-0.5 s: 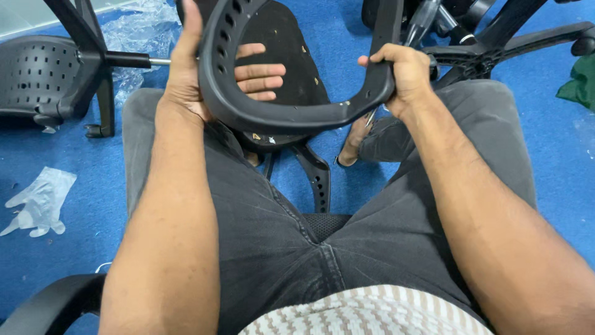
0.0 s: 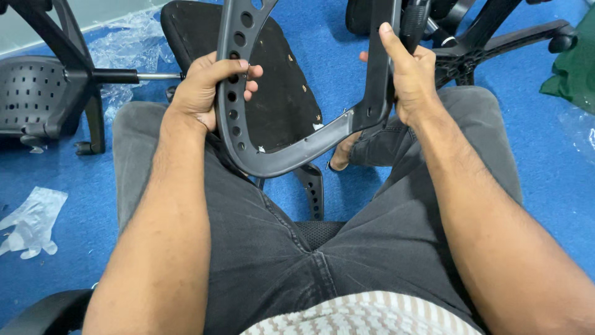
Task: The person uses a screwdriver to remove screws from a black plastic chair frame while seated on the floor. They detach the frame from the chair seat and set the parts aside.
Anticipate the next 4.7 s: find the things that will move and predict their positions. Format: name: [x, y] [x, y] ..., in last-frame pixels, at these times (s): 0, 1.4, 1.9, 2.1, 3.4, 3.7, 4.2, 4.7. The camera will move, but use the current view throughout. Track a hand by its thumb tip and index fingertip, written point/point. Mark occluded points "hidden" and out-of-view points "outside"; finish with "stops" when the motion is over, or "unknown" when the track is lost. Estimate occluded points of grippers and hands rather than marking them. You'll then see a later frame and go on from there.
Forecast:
black plastic loop-shaped chair frame with holes: [236, 107] [253, 91] [236, 115] [238, 115] [257, 114] stops
black-handled screwdriver: [414, 28] outside [314, 5] [312, 11] [294, 31] [303, 13] [304, 3] [302, 10]
left hand: [242, 54]/[246, 57] [243, 53]/[251, 51] [217, 66]/[243, 79] [226, 69]/[251, 86] [254, 75]/[281, 85] [251, 72]/[276, 81] [256, 76]/[279, 83] [259, 80]/[283, 86]
right hand: [385, 34]/[377, 49] outside outside outside outside outside outside outside

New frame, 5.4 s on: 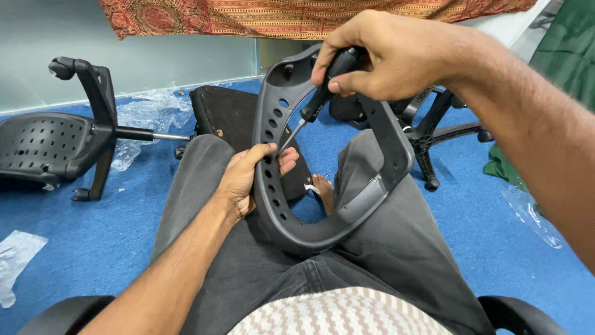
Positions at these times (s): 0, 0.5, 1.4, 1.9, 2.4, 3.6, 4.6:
black plastic loop-shaped chair frame with holes: [269, 166] [270, 166] [272, 166] [273, 167] [272, 163] [268, 158] [257, 148]
black-handled screwdriver: [311, 110] [306, 109] [306, 110] [306, 110] [366, 120] [322, 161] [289, 127]
left hand: [272, 144]/[286, 150] [273, 142]/[288, 150] [276, 144]/[291, 149] [276, 144]/[290, 150] [274, 139]/[288, 146] [273, 139]/[281, 145] [248, 127]/[260, 132]
right hand: [338, 89]/[326, 81] [320, 94]/[310, 76] [298, 91]/[298, 46] [308, 75]/[313, 49] [386, 64]/[381, 80] [307, 164]/[309, 161] [246, 133]/[264, 128]

